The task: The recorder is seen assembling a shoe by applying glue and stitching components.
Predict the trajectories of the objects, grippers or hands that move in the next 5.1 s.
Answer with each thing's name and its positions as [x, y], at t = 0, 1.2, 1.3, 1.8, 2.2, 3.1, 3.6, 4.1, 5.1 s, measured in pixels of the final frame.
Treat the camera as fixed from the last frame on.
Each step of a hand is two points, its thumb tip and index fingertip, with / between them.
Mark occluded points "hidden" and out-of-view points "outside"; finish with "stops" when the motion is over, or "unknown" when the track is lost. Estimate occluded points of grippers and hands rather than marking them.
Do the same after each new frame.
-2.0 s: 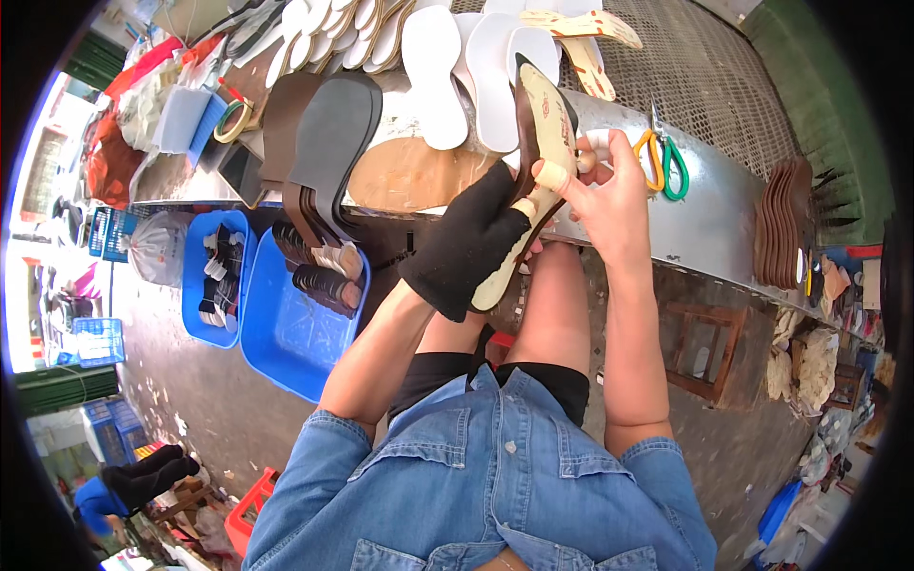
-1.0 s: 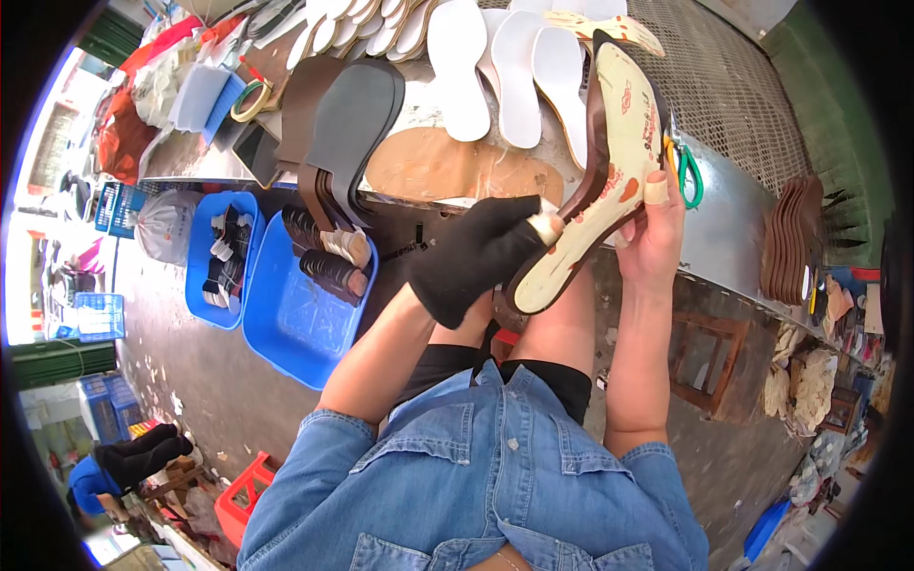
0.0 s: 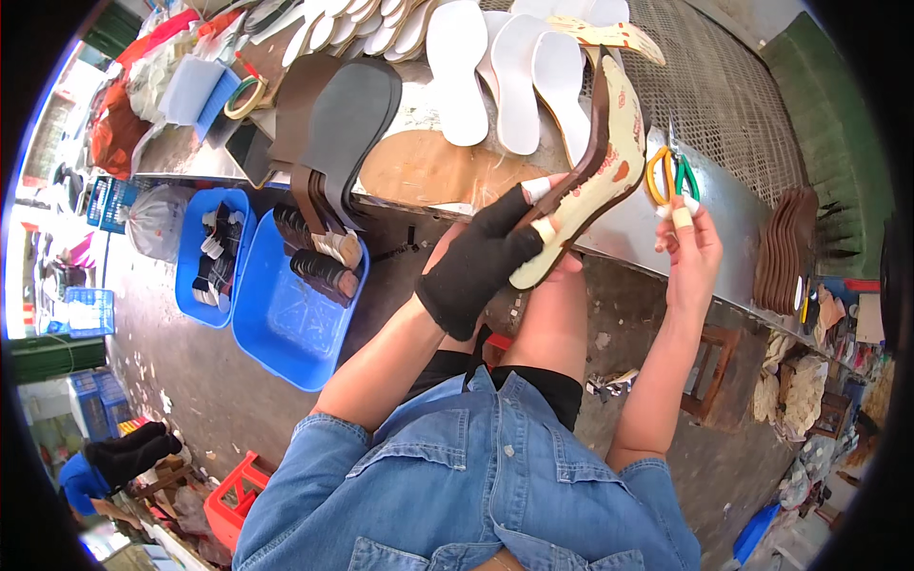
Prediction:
cream insole with brown leather cover: [603, 174] [578, 221] [586, 173] [578, 148] [551, 143] [542, 128] [534, 114] [534, 115] [527, 118]
yellow and green scissors: [671, 168] [671, 168] [671, 168] [695, 183] [633, 252] [600, 280] [582, 291] [580, 276] [574, 278]
left hand: [556, 236]/[566, 191] [557, 251]/[560, 178] [539, 245]/[544, 173] [527, 237]/[528, 155] [533, 230]/[520, 153] [528, 224]/[505, 143] [525, 218]/[499, 153] [524, 222]/[494, 169] [539, 232]/[489, 167]
right hand: [680, 205]/[673, 194] [587, 175]/[595, 165] [651, 145]/[659, 142] [689, 191]/[694, 179] [638, 281]/[664, 241] [580, 306]/[611, 282] [571, 311]/[594, 295] [573, 307]/[607, 282] [566, 305]/[590, 280]

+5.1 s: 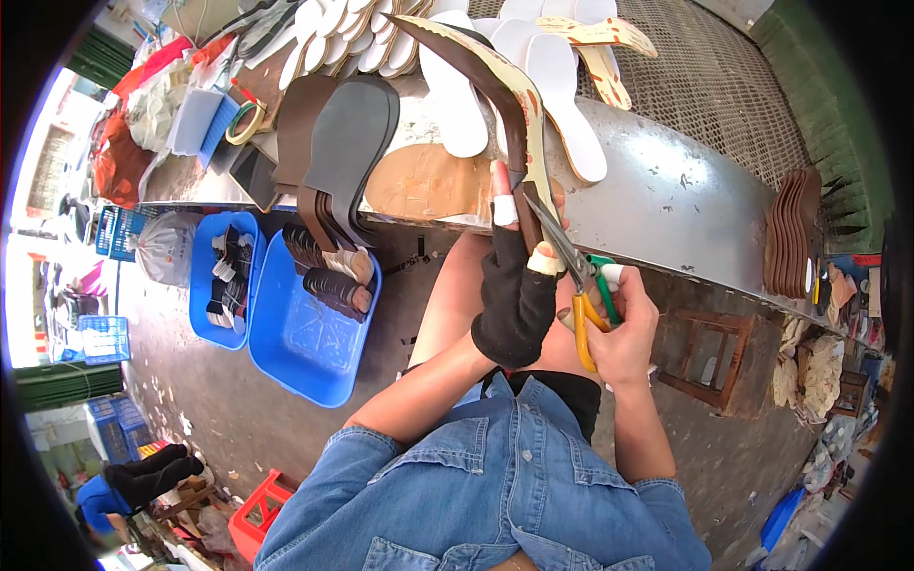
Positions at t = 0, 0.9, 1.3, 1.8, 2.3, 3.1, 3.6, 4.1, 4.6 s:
cream insole with brown leather cover: [524, 126] [530, 125] [543, 140] [572, 136] [593, 156] [615, 170] [601, 170] [626, 169] [617, 165]
yellow and green scissors: [583, 281] [582, 288] [654, 235] [683, 212] stops
left hand: [544, 239]/[491, 177] [546, 251]/[492, 181] [519, 239]/[481, 178] [544, 252]/[503, 159] [549, 260]/[549, 168] [525, 211]/[528, 203] [549, 225]/[543, 225] [550, 260]/[554, 228] [548, 245]/[548, 201]
right hand: [578, 307]/[600, 281] [567, 307]/[597, 296] [632, 244]/[645, 242] [585, 221]/[595, 200] [608, 206]/[594, 174] [610, 189]/[607, 167] [605, 196]/[602, 167] [626, 195]/[622, 157] [615, 204]/[607, 192]

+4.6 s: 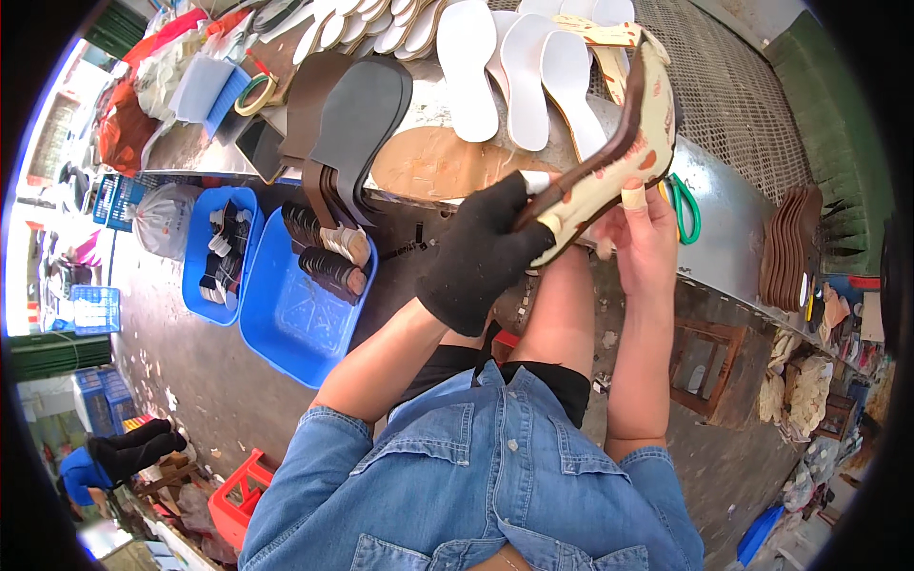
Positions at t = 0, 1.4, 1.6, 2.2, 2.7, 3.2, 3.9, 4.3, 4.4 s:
cream insole with brown leather cover: [626, 160] [638, 147] [606, 152] [579, 193] [587, 200] [607, 213] [557, 149] [563, 143] [585, 157]
left hand: [554, 230]/[556, 188] [563, 202]/[549, 192] [557, 199]/[553, 180] [523, 123]/[559, 143] [551, 147]/[578, 167] [569, 208]/[580, 229] [567, 220]/[574, 199] [573, 211]/[561, 186] [580, 214]/[568, 183]
right hand: [621, 198]/[613, 186] [613, 196]/[608, 175] [596, 221]/[588, 197] [611, 209]/[600, 190] [628, 184]/[601, 179] [646, 141]/[618, 142] [615, 231]/[597, 212] [629, 235]/[614, 196] [644, 243]/[634, 201]

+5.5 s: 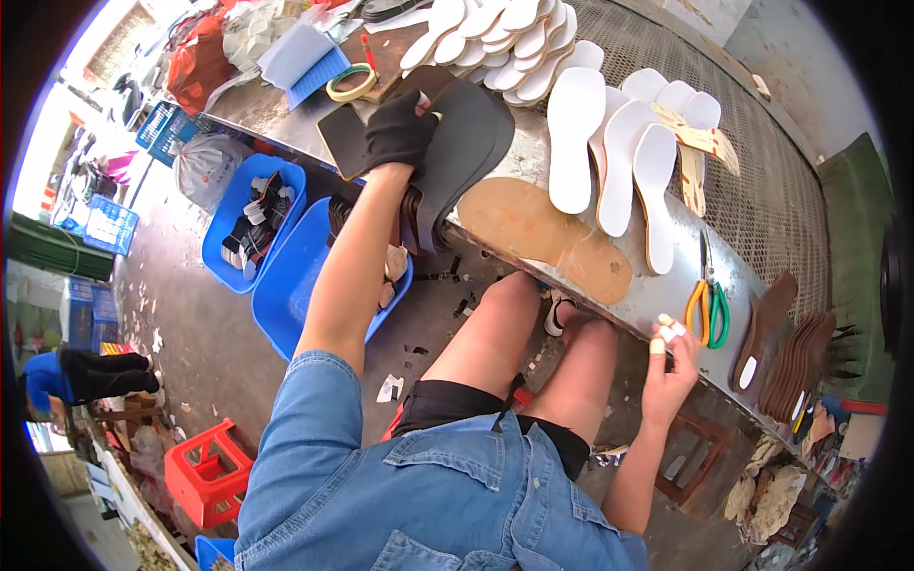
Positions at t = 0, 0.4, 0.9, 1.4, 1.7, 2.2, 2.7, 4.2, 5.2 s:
brown leather cover with dark grey backing: [460, 146] [606, 309] [658, 311] [662, 334] [736, 404] [634, 333] [599, 294] [571, 310] [587, 257]
dark grey leather cover piece: hidden hidden hidden [520, 242] [427, 208] [462, 174] stops
white insole with printed cream underside: [654, 193] [654, 193] [654, 193] [654, 193] [654, 193] [654, 193] [656, 176] [628, 328] [638, 276]
left hand: [434, 116]/[423, 108] [578, 299]/[570, 278] [627, 344]/[641, 317] [460, 217]/[476, 201] [407, 141]/[422, 121] [597, 325]/[629, 266] [597, 267]/[615, 258] [610, 236]/[624, 264] [605, 309]/[624, 282]
right hand: [657, 342]/[658, 331] [643, 322]/[646, 289] [644, 332]/[656, 330] [733, 370]/[729, 346] [771, 419]/[777, 398] [661, 343]/[672, 338] [654, 226]/[666, 204] [632, 364]/[636, 329] [649, 337]/[654, 323]

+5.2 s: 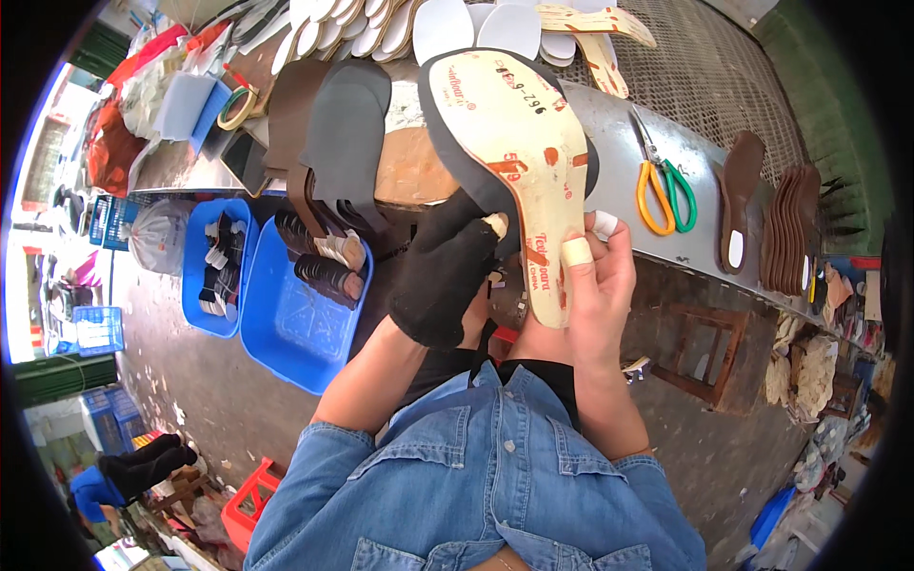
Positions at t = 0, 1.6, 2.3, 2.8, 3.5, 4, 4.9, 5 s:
brown leather cover with dark grey backing: [471, 174] [450, 178] [467, 186] [530, 269] [520, 239] [509, 225] [461, 264] [459, 291]
white insole with printed cream underside: [526, 171] [515, 163] [532, 174] [580, 284] [516, 95] [509, 78] [544, 166] [558, 192]
left hand: [498, 222]/[518, 184] [517, 193]/[508, 154] [534, 216]/[536, 183] [513, 225]/[556, 187] [508, 184]/[511, 174] [506, 206]/[494, 162] [490, 224]/[507, 157] [497, 243]/[523, 161]
right hand: [573, 237]/[579, 220] [543, 229]/[557, 209] [569, 191]/[574, 191] [603, 193]/[559, 194] [542, 199]/[544, 195] [537, 230]/[544, 215] [640, 226]/[652, 202] [650, 226]/[666, 202]

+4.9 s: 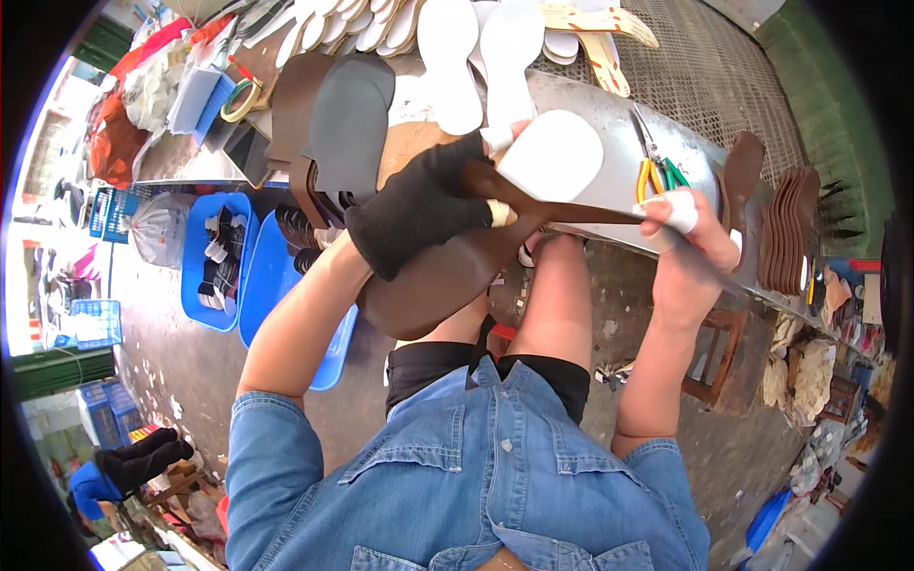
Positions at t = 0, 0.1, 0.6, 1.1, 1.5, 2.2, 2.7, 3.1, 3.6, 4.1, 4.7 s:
brown leather cover with dark grey backing: [464, 254] [461, 280] [450, 272] [515, 91] [511, 69] [586, 122] [570, 83] [566, 88] [559, 88] [509, 80] [479, 84]
white insole with printed cream underside: [547, 160] [560, 185] [585, 226] [595, 163] [543, 187] [521, 253] [533, 230] [529, 242] [519, 240] [523, 237] [534, 226]
left hand: [493, 216]/[511, 151] [499, 234]/[526, 155] [481, 239]/[545, 172] [518, 132]/[553, 139] [516, 112]/[541, 129] [539, 148]/[564, 173] [544, 153]/[556, 158] [538, 165]/[549, 163] [519, 169]/[562, 168] [516, 155]/[522, 139] [542, 175]/[539, 148]
right hand: [640, 220]/[652, 197] [650, 220]/[665, 197] [650, 208]/[652, 191] [628, 218]/[642, 205] [639, 233]/[646, 214] [598, 203]/[606, 182] [581, 245]/[596, 215] [564, 235]/[575, 212] [538, 270]/[562, 160] [575, 217]/[587, 204] [562, 203]/[565, 211]

